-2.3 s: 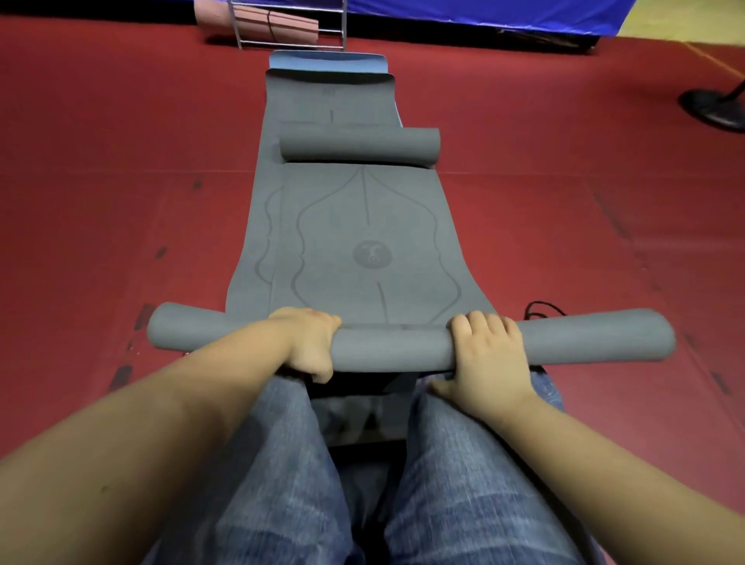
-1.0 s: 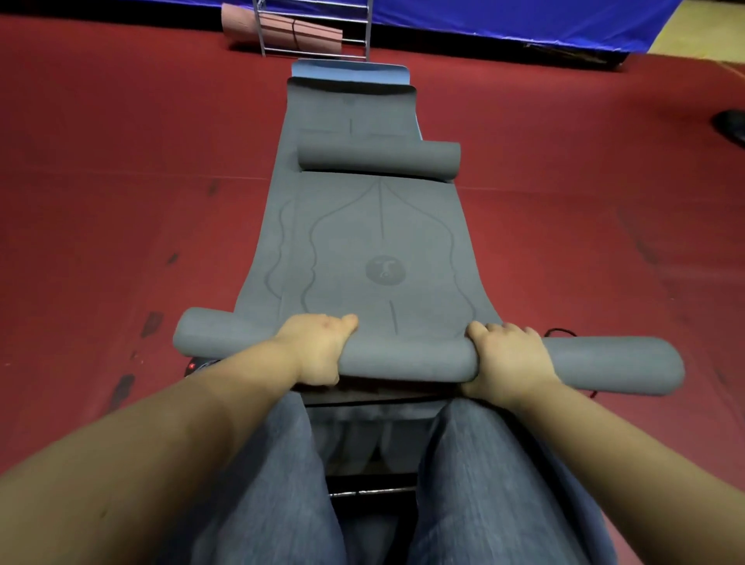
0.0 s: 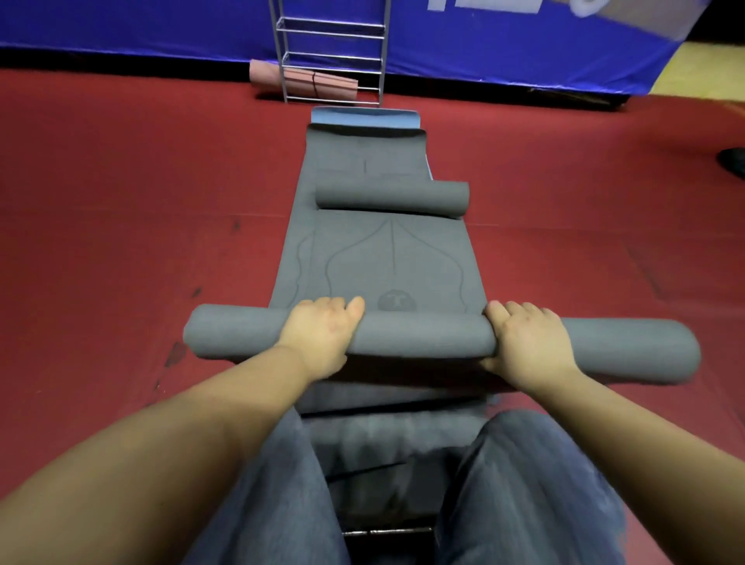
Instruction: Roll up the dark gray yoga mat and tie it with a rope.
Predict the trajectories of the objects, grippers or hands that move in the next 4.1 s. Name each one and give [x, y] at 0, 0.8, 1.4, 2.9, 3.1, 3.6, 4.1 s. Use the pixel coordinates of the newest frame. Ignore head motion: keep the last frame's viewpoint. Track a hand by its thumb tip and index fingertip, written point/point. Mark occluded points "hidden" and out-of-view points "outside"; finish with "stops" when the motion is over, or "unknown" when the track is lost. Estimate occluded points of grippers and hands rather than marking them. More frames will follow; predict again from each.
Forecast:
dark gray yoga mat: [419, 326] [419, 467] [401, 546] [403, 478] [397, 467] [402, 446] [403, 431]
left hand: [340, 337]/[352, 304] [217, 506]/[246, 467] outside/[302, 538] [387, 491]/[353, 463] [388, 475]/[347, 447] [379, 413]/[345, 433] [390, 419]/[360, 411]
right hand: [493, 384]/[501, 337] [544, 503]/[579, 462] outside/[485, 532] [414, 558]/[466, 473] [422, 551]/[461, 451] [415, 539]/[442, 423] [421, 502]/[442, 398]

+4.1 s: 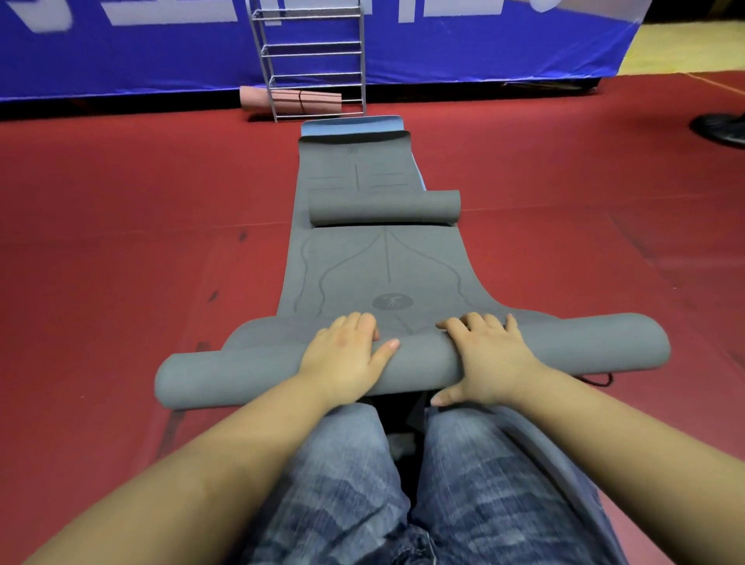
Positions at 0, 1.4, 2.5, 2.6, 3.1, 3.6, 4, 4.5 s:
dark gray yoga mat: [407, 350] [401, 321] [401, 310] [401, 300] [420, 280] [421, 470] [413, 472] [413, 458]
left hand: [395, 337]/[371, 339] [393, 324]/[377, 306] [359, 329]/[368, 290] [357, 317]/[368, 276] [307, 333]/[336, 255] outside/[346, 474] [359, 541]/[373, 442] [415, 505]/[407, 415]
right hand: [428, 400]/[438, 324] [432, 360]/[425, 294] [447, 332]/[439, 288] [458, 332]/[451, 283] [531, 323]/[521, 226] outside/[508, 432] outside/[474, 441] [449, 542]/[441, 400]

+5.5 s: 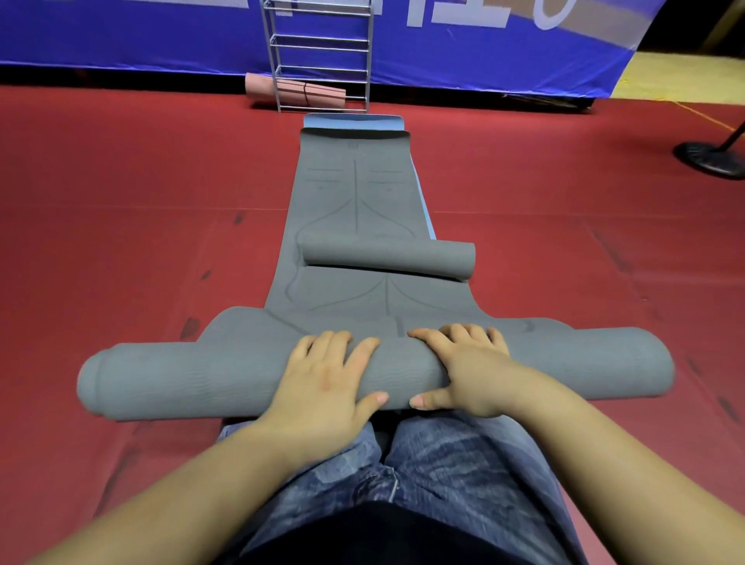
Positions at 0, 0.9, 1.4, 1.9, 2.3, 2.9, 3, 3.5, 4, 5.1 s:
dark gray yoga mat: [390, 363] [387, 337] [386, 324] [383, 308] [380, 305] [374, 295] [375, 296] [372, 292] [372, 295] [377, 268]
left hand: [383, 394]/[365, 356] [386, 349]/[376, 306] [380, 339]/[371, 291] [388, 311]/[370, 261] [380, 319]/[366, 281] [367, 320]/[360, 275] [367, 321]/[361, 279] [363, 319]/[362, 274] [350, 324]/[357, 266] [324, 310]/[341, 242]
right hand: [404, 398]/[406, 323] [409, 382]/[413, 297] [407, 359]/[400, 292] [406, 345]/[399, 282] [405, 349]/[403, 275] [406, 328]/[403, 266] [405, 333]/[403, 270] [402, 320]/[397, 268] [404, 321]/[394, 278] [444, 309]/[429, 228]

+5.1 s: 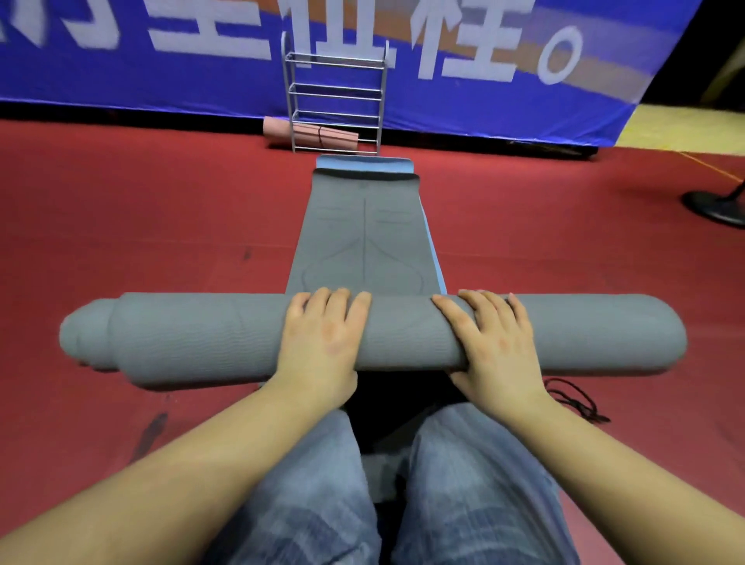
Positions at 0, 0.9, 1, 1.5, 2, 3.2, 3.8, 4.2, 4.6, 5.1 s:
dark gray yoga mat: [387, 333] [385, 452] [384, 447] [384, 423] [386, 401] [377, 360] [373, 350] [373, 352] [377, 342] [400, 303]
left hand: [329, 378]/[350, 304] [342, 506]/[358, 398] [359, 501]/[369, 379] [387, 451]/[374, 366] [383, 418]/[379, 348] [371, 380]/[374, 316] [352, 377]/[359, 310] [345, 379]/[358, 315] [332, 382]/[349, 320] [322, 363]/[353, 261]
right hand: [458, 379]/[443, 293] [424, 551]/[436, 415] [421, 526]/[426, 400] [409, 485]/[409, 369] [419, 455]/[415, 349] [423, 397]/[409, 316] [414, 381]/[404, 309] [415, 405]/[415, 332] [426, 389]/[425, 316] [476, 368]/[481, 257]

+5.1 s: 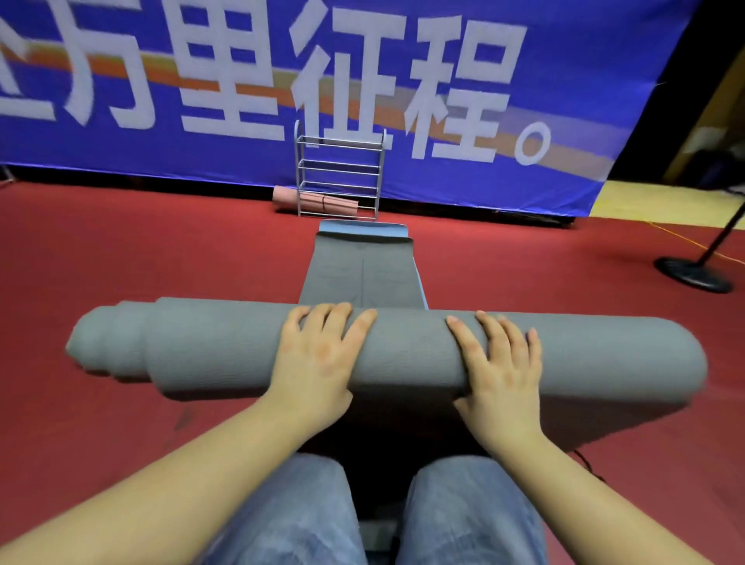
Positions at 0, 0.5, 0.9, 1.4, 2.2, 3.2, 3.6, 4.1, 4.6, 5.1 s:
dark gray yoga mat: [393, 352] [387, 489] [382, 520] [378, 490] [378, 445] [377, 414] [372, 405] [367, 398] stops
left hand: [329, 401]/[357, 317] outside/[350, 445] outside/[339, 487] [373, 527]/[373, 429] [376, 427]/[367, 396] [367, 428]/[363, 374] [365, 396]/[362, 359] [376, 407]/[363, 360] [368, 420]/[352, 357] [352, 427]/[356, 361]
right hand: [458, 409]/[456, 316] [462, 559]/[462, 444] outside/[425, 465] [397, 530]/[400, 409] [393, 513]/[392, 399] [390, 443]/[394, 367] [402, 445]/[399, 368] [399, 443]/[399, 360] [398, 422]/[388, 370] [393, 430]/[395, 365]

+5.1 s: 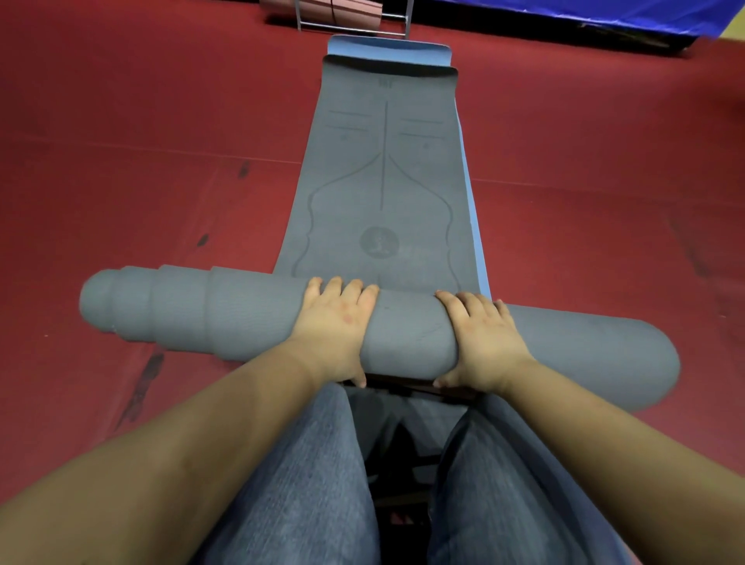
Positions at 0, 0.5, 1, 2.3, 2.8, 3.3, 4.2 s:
dark gray yoga mat: [389, 333] [402, 330] [442, 287] [472, 532] [462, 466] [462, 430] [442, 353]
left hand: [370, 377]/[377, 280] [350, 374]/[366, 292] [353, 375]/[361, 236] outside/[433, 429] [436, 535]/[421, 360] [436, 460]/[422, 332] [431, 348]/[393, 278]
right hand: [428, 380]/[436, 285] [451, 397]/[463, 302] [499, 368]/[528, 230] outside/[491, 416] outside/[470, 381] [461, 536]/[450, 354] [435, 398]/[434, 290]

